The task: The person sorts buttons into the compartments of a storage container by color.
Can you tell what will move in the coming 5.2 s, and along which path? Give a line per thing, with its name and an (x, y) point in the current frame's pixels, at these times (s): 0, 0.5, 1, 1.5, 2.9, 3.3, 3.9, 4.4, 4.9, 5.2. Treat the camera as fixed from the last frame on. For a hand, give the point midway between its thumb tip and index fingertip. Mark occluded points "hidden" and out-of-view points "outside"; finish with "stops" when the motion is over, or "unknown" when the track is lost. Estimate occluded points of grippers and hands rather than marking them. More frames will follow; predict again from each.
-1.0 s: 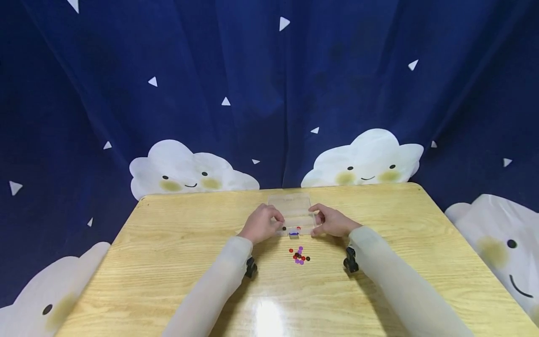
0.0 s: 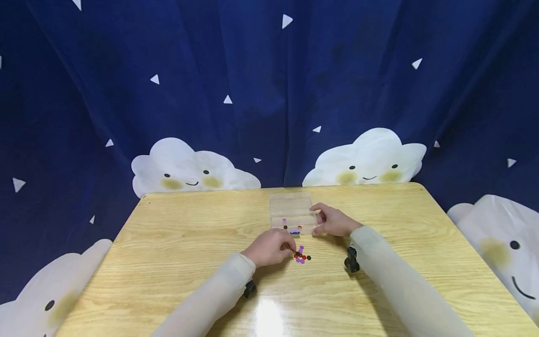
purple button: (298, 260) hidden hidden hidden (294, 248) (288, 241) (274, 223) (275, 217) (280, 216) (283, 214)
left hand: (296, 252) (301, 258) (301, 261) (300, 261) (297, 248) (290, 239) (275, 224) (276, 217) (281, 215) (284, 214)

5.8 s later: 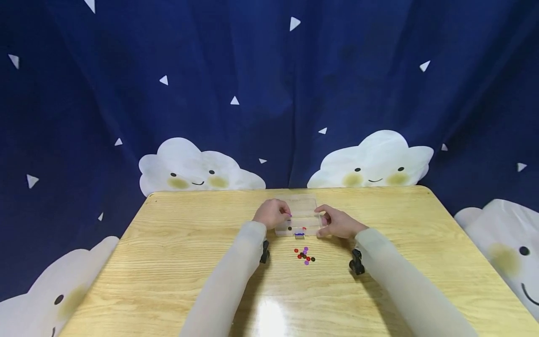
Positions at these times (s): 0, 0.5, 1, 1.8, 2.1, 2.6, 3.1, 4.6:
left hand: (291, 217) (289, 217) (292, 219) (310, 249) (313, 256) (315, 257) (315, 258) (310, 252)

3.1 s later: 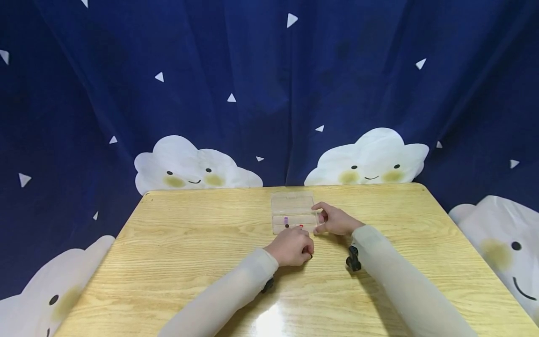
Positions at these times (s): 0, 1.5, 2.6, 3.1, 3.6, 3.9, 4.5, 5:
black button: (311, 256) (308, 249) (278, 223) (282, 221) (287, 225) stops
left hand: (312, 255) (307, 249) (278, 224) (283, 221) (287, 223) (286, 223) (285, 223) (287, 226)

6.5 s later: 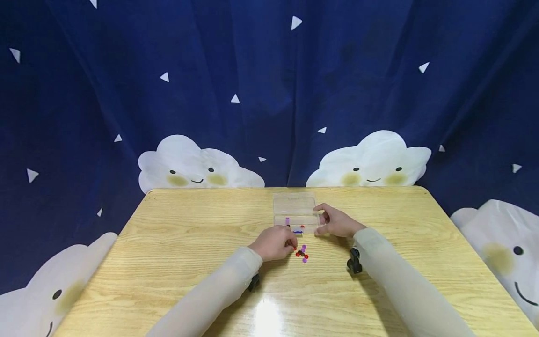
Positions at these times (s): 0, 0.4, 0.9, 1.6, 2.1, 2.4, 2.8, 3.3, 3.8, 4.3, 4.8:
red button: (295, 248) (295, 248) (293, 250) (292, 249) (284, 236) (282, 232) (290, 225) (300, 221) (301, 220) (304, 222) (301, 225)
left hand: (297, 248) (297, 248) (295, 250) (294, 249) (286, 235) (283, 231) (291, 224) (300, 221) stops

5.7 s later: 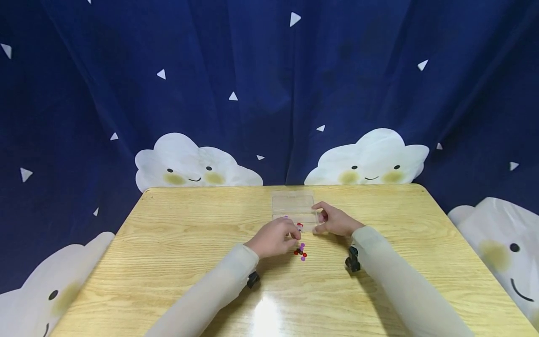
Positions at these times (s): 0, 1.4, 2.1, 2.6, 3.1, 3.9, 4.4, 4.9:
purple button: (303, 258) hidden (301, 259) (301, 259) (301, 259) (301, 252) (289, 240) (284, 229)
left hand: (301, 240) (306, 258) (303, 259) (303, 258) (301, 259) (302, 254) (290, 241) (284, 229)

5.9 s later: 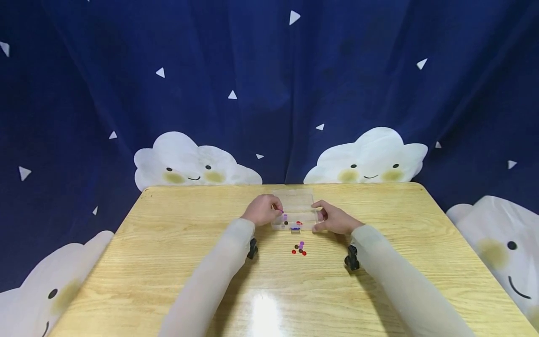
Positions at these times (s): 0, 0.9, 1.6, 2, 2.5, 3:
left hand: (282, 212) (285, 213) (292, 222) (295, 235) (299, 246) (299, 246)

